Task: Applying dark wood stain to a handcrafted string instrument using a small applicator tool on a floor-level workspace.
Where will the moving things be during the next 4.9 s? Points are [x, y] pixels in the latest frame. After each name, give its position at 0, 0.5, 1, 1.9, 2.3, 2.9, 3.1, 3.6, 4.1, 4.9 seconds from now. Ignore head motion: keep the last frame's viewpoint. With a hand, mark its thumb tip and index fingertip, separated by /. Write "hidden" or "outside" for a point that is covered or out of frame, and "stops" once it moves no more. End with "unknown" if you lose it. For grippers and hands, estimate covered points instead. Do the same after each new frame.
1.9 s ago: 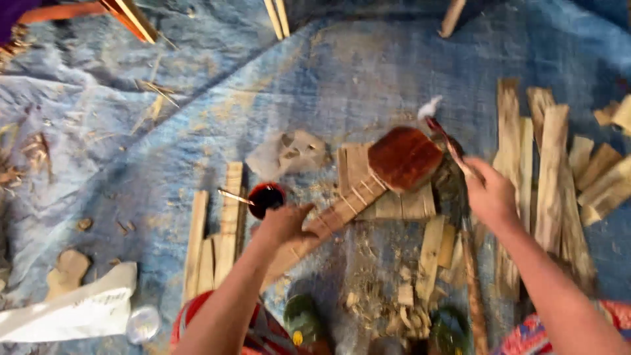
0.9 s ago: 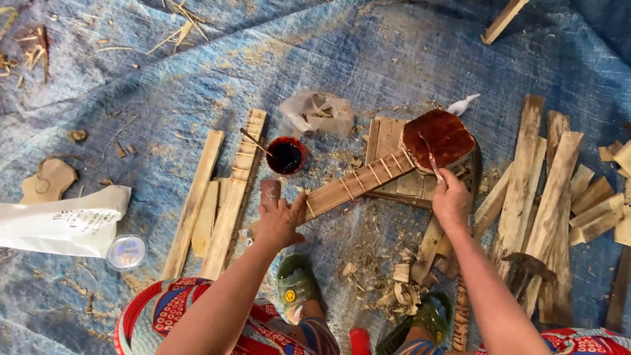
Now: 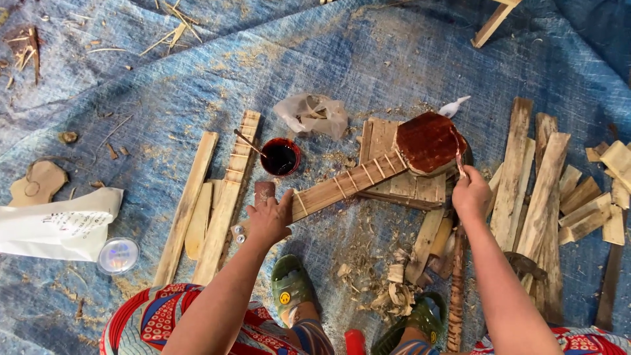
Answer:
stain-covered toothbrush applicator: [459, 160] [455, 167] [455, 164] [476, 169] [465, 183] [456, 187] [458, 183] [461, 191] [452, 193] [442, 193]
right hand: [467, 178]/[463, 165] [460, 183]/[456, 172] [465, 182]/[460, 172] [482, 190]/[481, 178] [469, 200]/[467, 187] [459, 203]/[455, 191] [468, 206]/[461, 191] [467, 210]/[463, 197] [456, 216]/[452, 202] [449, 210]/[444, 198]

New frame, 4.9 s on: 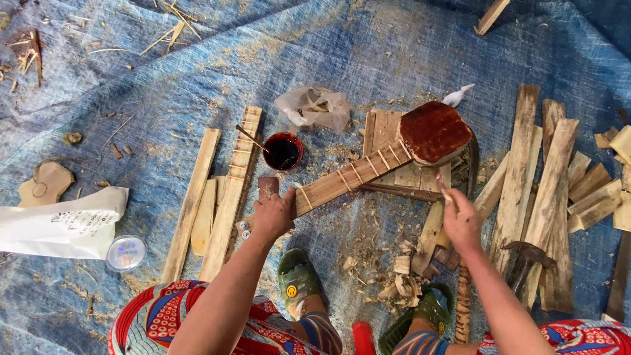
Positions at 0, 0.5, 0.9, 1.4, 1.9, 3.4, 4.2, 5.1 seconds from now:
stain-covered toothbrush applicator: [442, 185] [446, 174] [441, 177] [477, 157] [479, 157] [479, 167] [468, 147] [469, 152]
left hand: [293, 226]/[291, 191] [291, 225]/[291, 190] [291, 221]/[291, 189] [288, 220]/[289, 191] [287, 214]/[289, 190] [288, 227]/[288, 194] stops
right hand: [450, 202]/[444, 191] [450, 187]/[445, 176] [445, 195]/[441, 181] [481, 175]/[481, 164] [484, 180]/[483, 166] [483, 185]/[481, 176] [475, 163]/[474, 155] [476, 170]/[474, 160]

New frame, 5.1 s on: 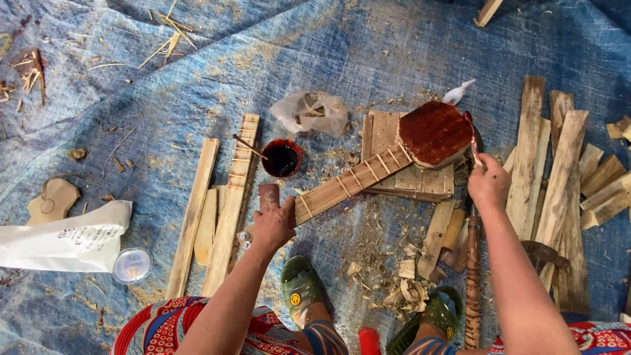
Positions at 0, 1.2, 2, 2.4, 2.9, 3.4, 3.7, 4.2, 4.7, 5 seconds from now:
wooden string instrument with dark red body: [378, 168] [376, 165] [375, 167] [378, 167] [361, 175] stops
stain-covered toothbrush applicator: [474, 147] [479, 162] [454, 186] [471, 191] [344, 174] [299, 157] [298, 160] [301, 164] [304, 164] [308, 170]
left hand: [291, 232]/[291, 200] [292, 229]/[288, 197] [301, 232]/[293, 200] [308, 238]/[296, 194] [318, 307]/[329, 260] [310, 312]/[321, 257] [311, 311]/[320, 257] [317, 312]/[319, 271] [316, 312]/[322, 266] [314, 310]/[323, 259]
right hand: [482, 166]/[480, 155] [473, 187]/[481, 177] [456, 207]/[460, 194] [468, 216]/[469, 206] [361, 187]/[358, 178] [317, 166]/[314, 164] [315, 165]/[314, 164] [317, 170]/[315, 167] [320, 169]/[320, 169] [319, 172]/[321, 175]

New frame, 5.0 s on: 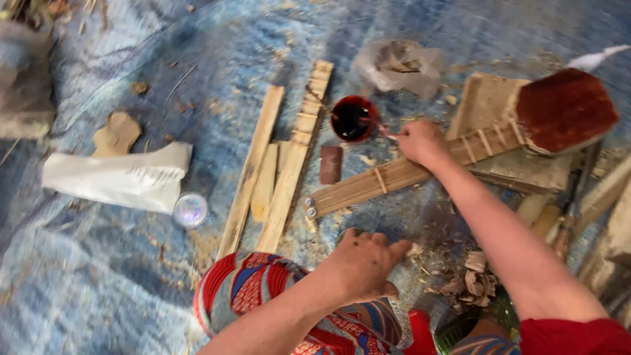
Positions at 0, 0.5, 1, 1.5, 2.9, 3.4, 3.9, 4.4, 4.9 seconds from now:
stain-covered toothbrush applicator: [388, 134] [522, 177] [584, 166] [546, 180] [533, 176] [535, 183] [540, 179] [525, 184] [567, 166]
left hand: [395, 301]/[408, 245] [395, 308]/[411, 255] [405, 304]/[421, 257] [410, 310]/[432, 256] stops
right hand: [401, 139]/[402, 141] [528, 188]/[521, 172] [565, 197]/[577, 186] [531, 207]/[538, 197] [511, 200]/[523, 192] [512, 206]/[523, 200] [520, 203]/[532, 195] [503, 211]/[515, 202] [544, 194]/[556, 183]

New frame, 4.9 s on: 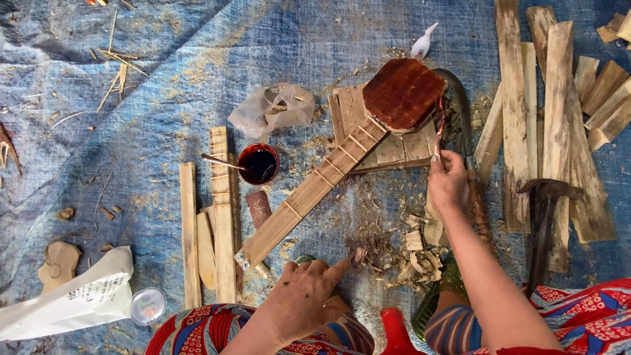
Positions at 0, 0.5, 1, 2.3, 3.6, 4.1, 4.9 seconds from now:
stain-covered toothbrush applicator: [439, 136] [439, 131] [441, 137] [421, 160] [444, 162] [455, 148] [461, 129]
right hand: [433, 165]/[439, 152] [430, 158]/[436, 147] [434, 166]/[436, 156] [425, 183]/[426, 171] [455, 176]/[452, 170] [465, 165]/[464, 155] [472, 141]/[472, 131]

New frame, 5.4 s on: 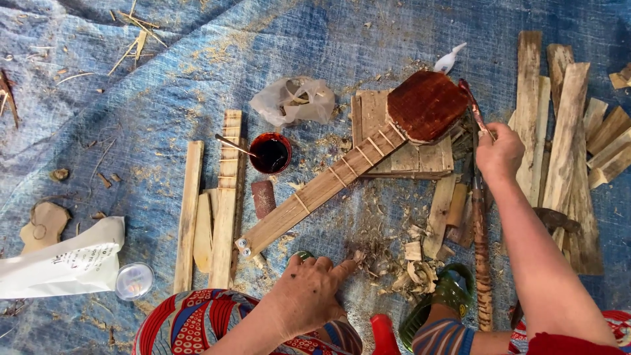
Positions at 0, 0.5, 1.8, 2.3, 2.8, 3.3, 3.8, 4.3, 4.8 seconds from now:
wooden string instrument with dark red body: [359, 160] [359, 160] [359, 160] [359, 160] [359, 160] [367, 153] [365, 147] [376, 136] [392, 135]
stain-covered toothbrush applicator: [479, 116] [463, 128] [460, 117] [447, 107] [423, 127] [465, 143] [443, 145] [452, 145] [475, 152]
left hand: [346, 319]/[353, 262] [342, 318]/[353, 261] [335, 309]/[342, 254] [335, 311]/[339, 254] [326, 299]/[333, 246] [306, 226]/[280, 187] [297, 220]/[282, 192] [316, 204]/[299, 179] [327, 202]/[312, 174]
right hand: [489, 140]/[489, 129] [473, 149]/[472, 139] [468, 140]/[472, 127] [456, 130]/[458, 122] [434, 140]/[432, 130] [469, 160]/[472, 154] [445, 165]/[447, 157] [451, 172]/[456, 164] [472, 172]/[474, 168]

